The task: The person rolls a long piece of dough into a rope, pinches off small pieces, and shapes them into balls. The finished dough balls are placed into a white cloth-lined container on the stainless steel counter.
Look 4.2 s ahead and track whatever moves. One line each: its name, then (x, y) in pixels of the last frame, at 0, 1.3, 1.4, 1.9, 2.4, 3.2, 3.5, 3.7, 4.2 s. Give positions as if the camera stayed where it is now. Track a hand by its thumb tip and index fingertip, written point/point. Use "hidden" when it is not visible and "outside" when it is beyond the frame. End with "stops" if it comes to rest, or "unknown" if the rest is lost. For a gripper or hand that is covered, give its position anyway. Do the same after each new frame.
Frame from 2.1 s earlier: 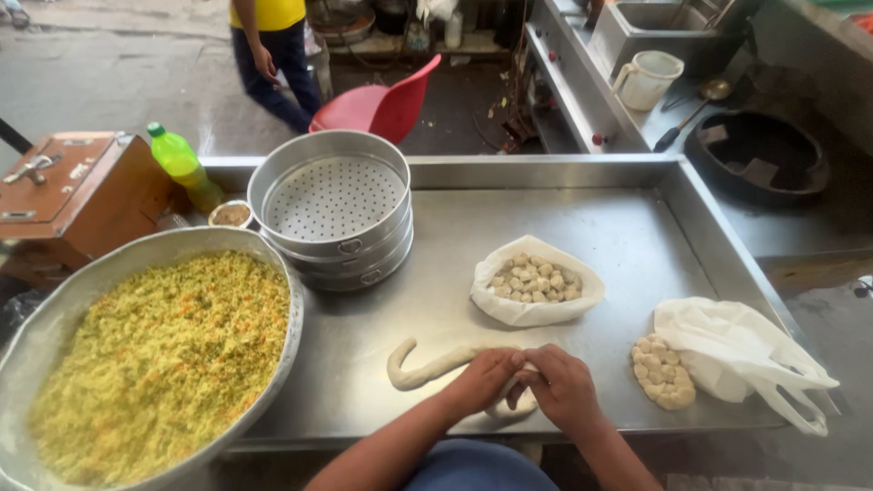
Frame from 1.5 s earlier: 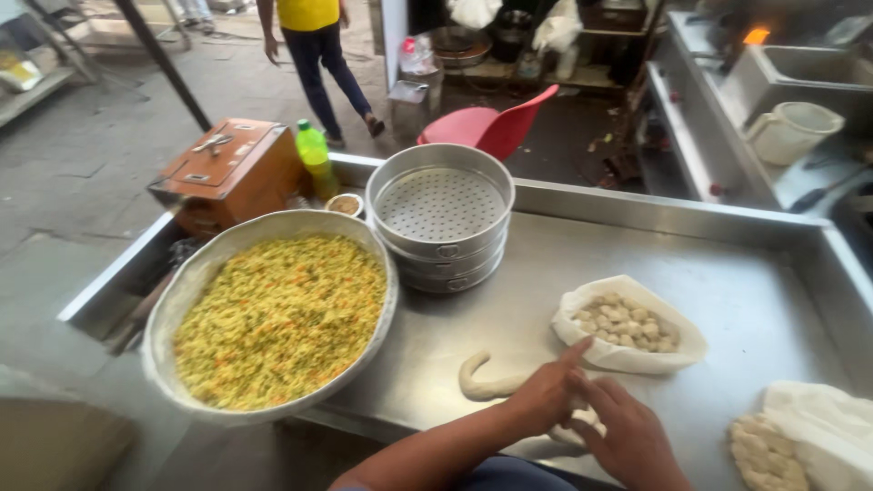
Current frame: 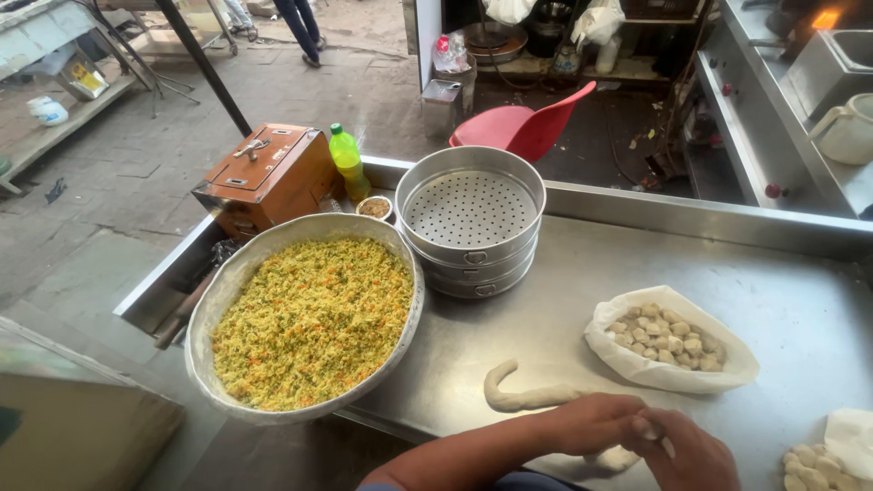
left hand: (649, 424)/(649, 428) (598, 383)/(592, 413) (594, 379)/(605, 391) (631, 416)/(637, 431) (635, 399)/(629, 430) (644, 415)/(636, 444) (646, 411)/(638, 439) (628, 391)/(639, 405) (647, 424)/(645, 447)
right hand: (627, 434)/(639, 408) (739, 347)/(721, 348) (686, 374)/(681, 374) (627, 428)/(635, 399) (661, 397)/(658, 398) (634, 432)/(636, 408) (674, 402)/(664, 406) (691, 418)/(681, 402) (634, 440)/(635, 407)

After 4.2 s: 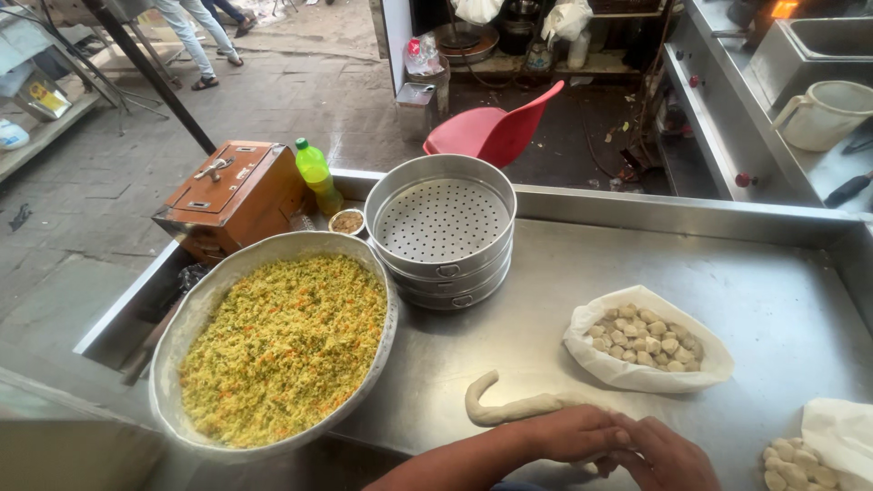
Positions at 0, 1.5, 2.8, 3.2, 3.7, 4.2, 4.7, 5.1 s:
long dough rope: (543, 404) (548, 394) (559, 400) (560, 398) (553, 404) (554, 401) (541, 397) (524, 401)
left hand: (625, 434)/(626, 457) (622, 427)/(619, 448) (624, 426)/(619, 454) (625, 433)/(617, 450) (636, 418)/(649, 425) (632, 423)/(625, 449) (605, 405)/(605, 428) (584, 395)/(588, 420)
right hand: (615, 450)/(613, 415) (615, 446)/(618, 412) (621, 445)/(627, 425) (700, 409)/(694, 402) (627, 441)/(637, 420) (630, 441)/(637, 424) (656, 360)/(646, 366) (660, 307)/(642, 324)

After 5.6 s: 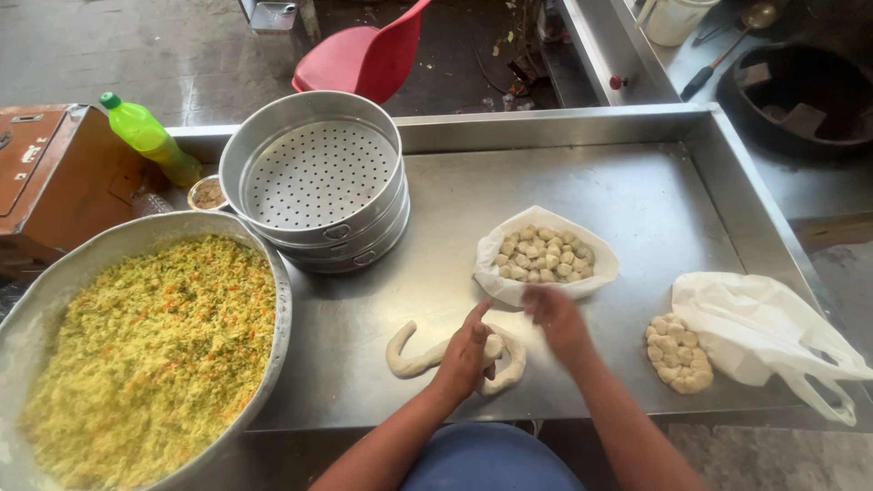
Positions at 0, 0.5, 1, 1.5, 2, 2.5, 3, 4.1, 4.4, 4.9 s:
long dough rope: (439, 353) (434, 366) (428, 374) (430, 384) (463, 379) (479, 386) (478, 382) (459, 369) (460, 379) (464, 382)
left hand: (480, 326)/(493, 307) (514, 358)/(520, 373) (502, 370)/(508, 388) (501, 354)/(521, 338) (547, 349)/(558, 365) (538, 347)/(539, 319) (565, 369)/(570, 382) (511, 354)/(505, 317) (559, 380)/(565, 376) (560, 378)/(563, 392)
right hand: (529, 301)/(527, 291) (510, 380)/(502, 341) (548, 322)/(540, 325) (512, 383)/(505, 355) (556, 358)/(554, 346) (564, 375)/(554, 343) (567, 388)/(554, 364) (541, 390)/(524, 351) (558, 392)/(543, 369) (568, 308)/(555, 311)

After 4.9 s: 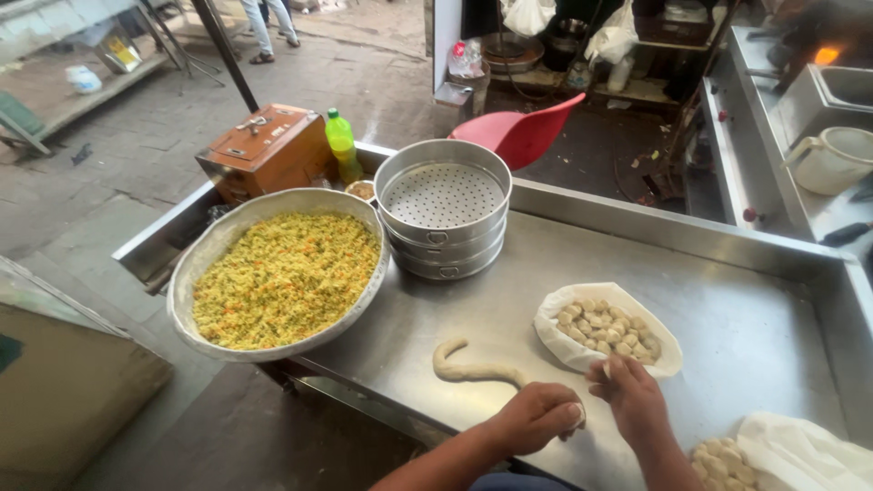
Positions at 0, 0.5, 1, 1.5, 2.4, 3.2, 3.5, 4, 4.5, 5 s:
left hand: (572, 406)/(572, 426) (567, 399)/(580, 406) (573, 398)/(571, 421) (550, 376)/(564, 379) (571, 389)/(573, 410) (540, 371)/(550, 355) (574, 410)/(571, 428) (577, 411)/(574, 428) (572, 400)/(583, 411) (573, 389)/(572, 412)
right hand: (612, 372)/(599, 371) (566, 414)/(567, 395) (570, 415)/(572, 397) (596, 392)/(594, 384) (605, 352)/(595, 370) (549, 428)/(553, 386) (565, 428)/(558, 397) (626, 359)/(617, 363) (565, 416)/(566, 392) (583, 389)/(578, 386)

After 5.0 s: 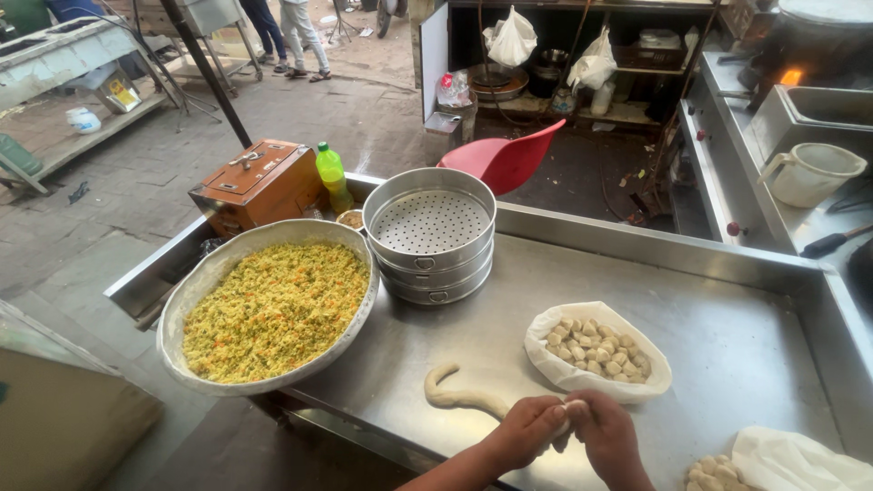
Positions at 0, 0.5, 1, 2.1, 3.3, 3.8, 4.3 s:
left hand: (562, 408)/(563, 432) (541, 392)/(554, 366) (556, 406)/(561, 436) (533, 399)/(544, 384) (561, 425)/(576, 433) (569, 415)/(572, 439) (551, 407)/(566, 401)
right hand: (575, 407)/(570, 405) (549, 448)/(543, 402) (559, 427)/(560, 410) (542, 454)/(541, 409) (560, 443)/(556, 419) (588, 392)/(581, 396) (556, 437)/(557, 415)

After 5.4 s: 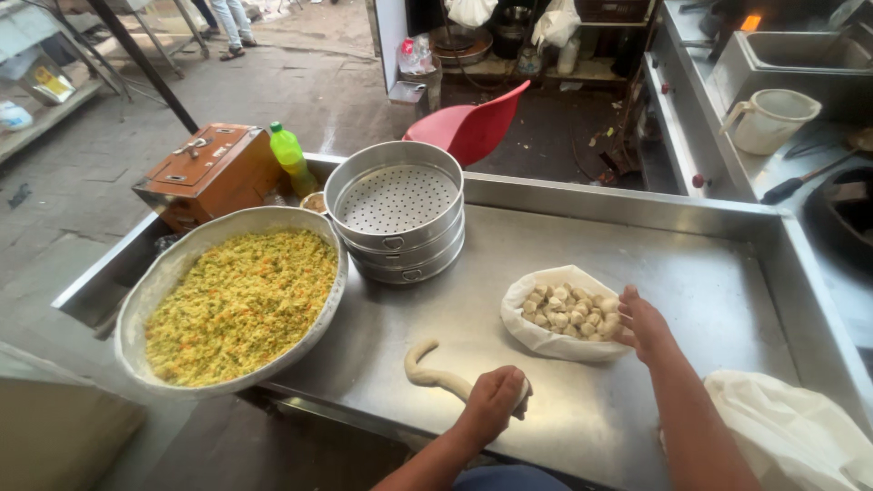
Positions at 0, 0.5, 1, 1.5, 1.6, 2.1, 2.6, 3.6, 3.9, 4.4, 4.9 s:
left hand: (516, 372)/(525, 396) (514, 369)/(526, 360) (527, 384)/(537, 409) (518, 370)/(531, 388) (509, 358)/(528, 363) (530, 390)/(534, 410) (533, 390)/(538, 407) (531, 364)/(537, 389) (514, 366)/(522, 390) (503, 366)/(514, 390) (529, 378)/(538, 377)
right hand: (630, 291)/(620, 301) (520, 409)/(514, 381) (529, 407)/(528, 389) (575, 364)/(562, 352) (555, 386)/(546, 365) (527, 412)/(513, 381) (588, 347)/(577, 345) (539, 372)/(540, 365) (603, 298)/(591, 306) (603, 282)/(597, 291) (522, 391)/(518, 370)

